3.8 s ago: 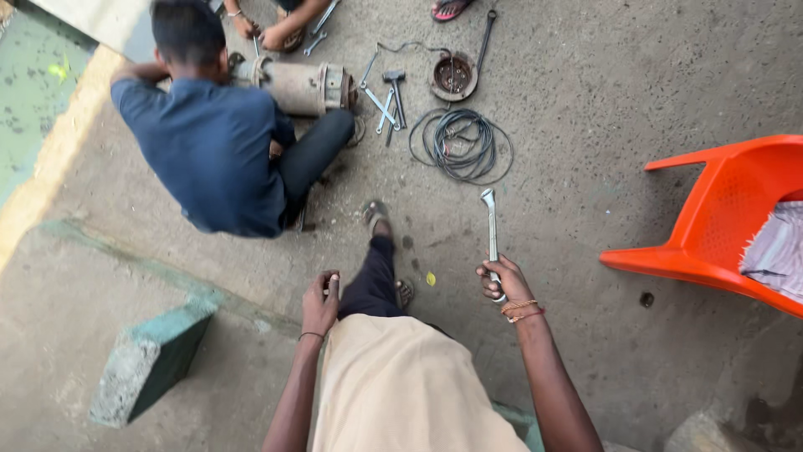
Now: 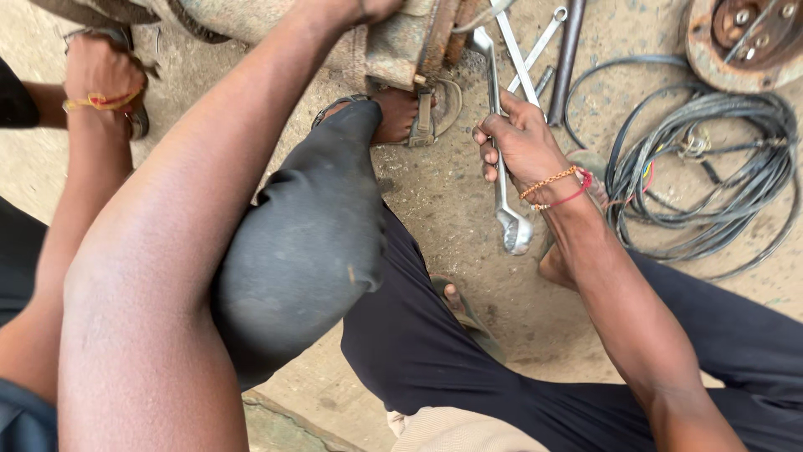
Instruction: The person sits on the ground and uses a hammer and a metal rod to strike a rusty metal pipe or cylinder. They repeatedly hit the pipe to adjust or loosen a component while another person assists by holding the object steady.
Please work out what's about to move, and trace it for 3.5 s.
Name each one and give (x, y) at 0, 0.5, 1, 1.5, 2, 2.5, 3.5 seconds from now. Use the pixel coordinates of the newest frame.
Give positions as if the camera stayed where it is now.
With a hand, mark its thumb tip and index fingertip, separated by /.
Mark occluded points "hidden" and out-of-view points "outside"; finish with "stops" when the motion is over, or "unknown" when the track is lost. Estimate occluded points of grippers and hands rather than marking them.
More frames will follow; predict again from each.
long silver ring spanner: (498, 141) (475, 138) (452, 143) (452, 120) (443, 93) (394, 81) (357, 70)
metal-handled hammer: (568, 50) (568, 50) (568, 50) (568, 50) hidden hidden (499, 138)
right hand: (481, 123)/(476, 94) (452, 151)/(490, 94) (417, 113)/(484, 45) (434, 93)/(445, 58) unknown

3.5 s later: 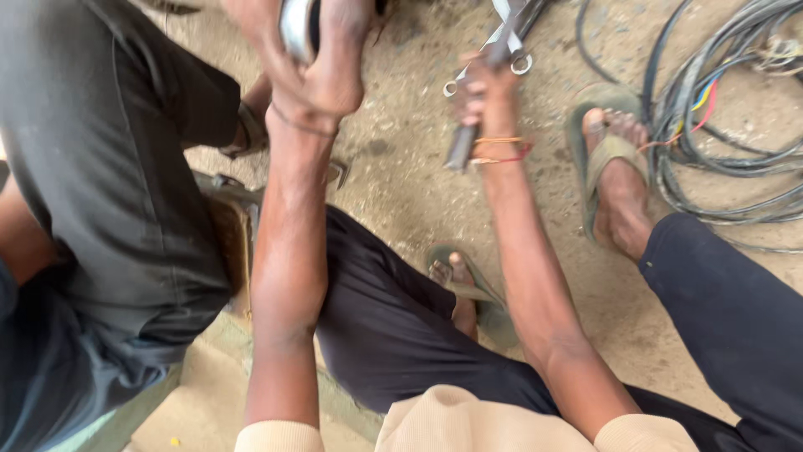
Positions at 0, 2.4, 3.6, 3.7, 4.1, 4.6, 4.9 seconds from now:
long silver ring spanner: (305, 19) hidden (391, 105) (396, 108) (413, 102) (394, 118) (393, 118)
metal-handled hammer: (487, 78) (589, 51) (530, 97) (527, 103) (528, 101) (551, 110) (564, 109)
right hand: (474, 54)/(477, 53) (603, 23)/(596, 36) (518, 68)/(517, 72) (524, 62)/(522, 71) (544, 51)/(536, 66) (558, 71)/(564, 80) (591, 67)/(591, 80)

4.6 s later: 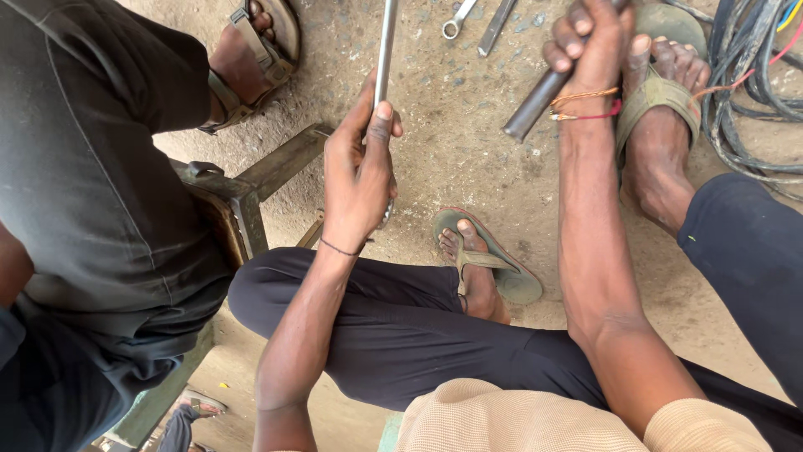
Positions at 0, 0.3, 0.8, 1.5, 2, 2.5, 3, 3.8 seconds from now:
long silver ring spanner: (383, 75) (381, 76) (375, 69) (360, 79) (357, 80) (355, 84) (362, 75) (361, 73)
metal-handled hammer: (580, 44) (598, 41) (502, 15) (484, 23) (478, 7) (451, 22) outside outside
left hand: (385, 111)/(377, 69) (382, 109)/(373, 64) (367, 112)/(367, 71) (356, 98)/(383, 74) (375, 87)/(401, 65) (384, 84)/(409, 62) (405, 73)/(431, 60) (415, 55)/(439, 48)
right hand: outside outside outside outside/(476, 0) outside outside outside outside

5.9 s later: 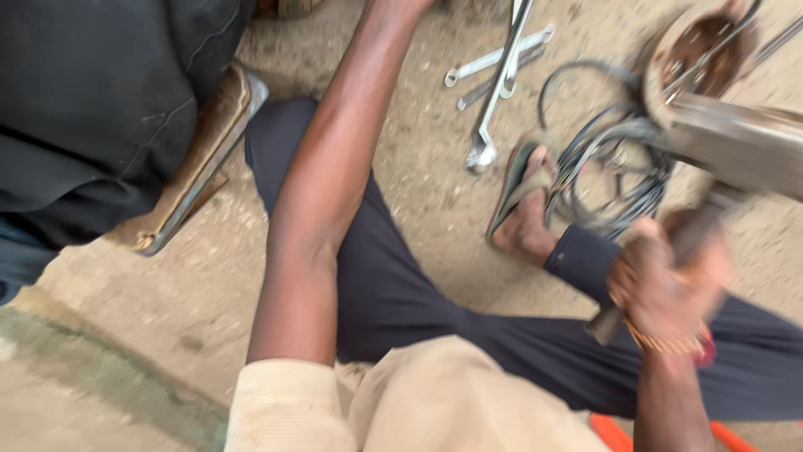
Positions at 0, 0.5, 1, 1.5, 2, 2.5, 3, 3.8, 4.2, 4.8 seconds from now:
long silver ring spanner: (502, 73) (502, 73) (502, 73) (511, 67) (516, 60) (516, 56) (511, 60) (498, 70) stops
metal-handled hammer: (690, 232) (450, 254) (575, 280) (590, 144) (510, 70) (493, 44) (512, 36) (689, 120) (741, 206) (740, 217)
right hand: (638, 254)/(649, 258) (459, 261)/(464, 228) (549, 277)/(551, 275) (593, 126)/(583, 145) (500, 45)/(506, 57) (499, 24)/(505, 37) (503, 16)/(511, 21) (619, 132)/(623, 126) (712, 154)/(715, 153) (718, 164)/(720, 157)

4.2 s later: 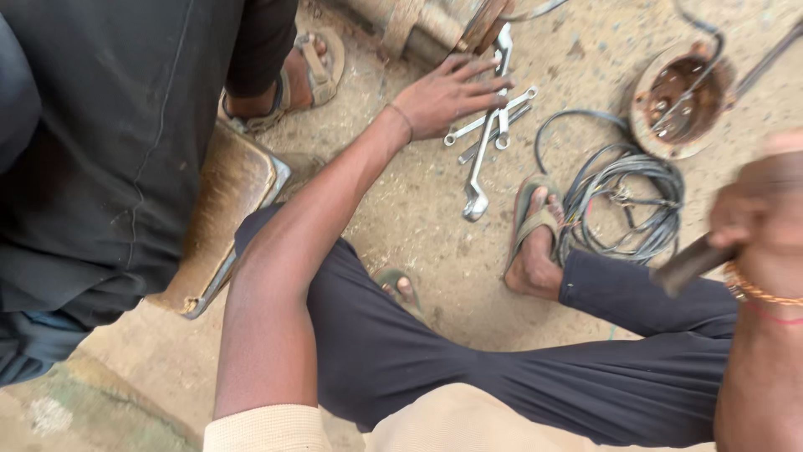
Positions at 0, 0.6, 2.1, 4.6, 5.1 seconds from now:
metal-handled hammer: (747, 226) (750, 236) (570, 188) (624, 202) (708, 216)
right hand: (704, 180)/(709, 178) (717, 189)/(718, 182) (564, 197)/(562, 196) (561, 201)/(572, 187) (692, 233)/(696, 213)

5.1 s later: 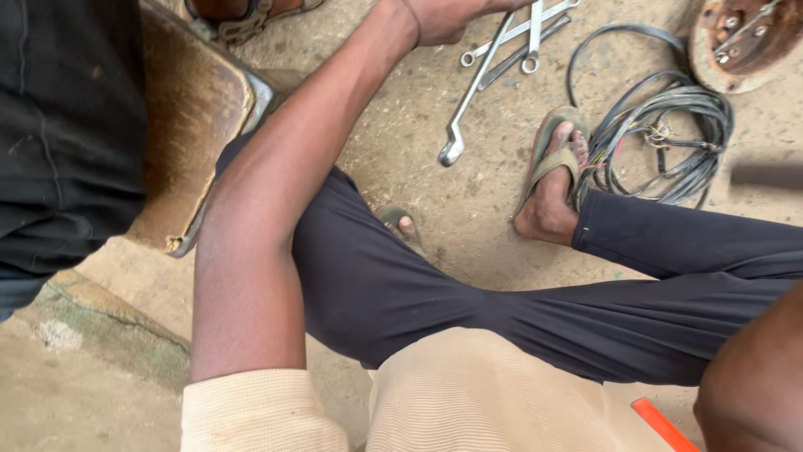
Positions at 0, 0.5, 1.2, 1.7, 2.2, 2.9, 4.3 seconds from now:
long silver ring spanner: (483, 69) (483, 69) (488, 38) (476, 42) (502, 23) outside (505, 43)
metal-handled hammer: (778, 177) (582, 120) (470, 138) (474, 144) stops
left hand: (454, 15)/outside (485, 4)/outside (412, 86)/(403, 122) (434, 107)/(436, 117) (482, 80)/(477, 97) (483, 38)/(469, 45) outside
right hand: (742, 191)/(752, 167) (554, 122)/(571, 115) (427, 143)/(437, 156) (488, 88)/(466, 94) outside outside (459, 169)/(457, 142)

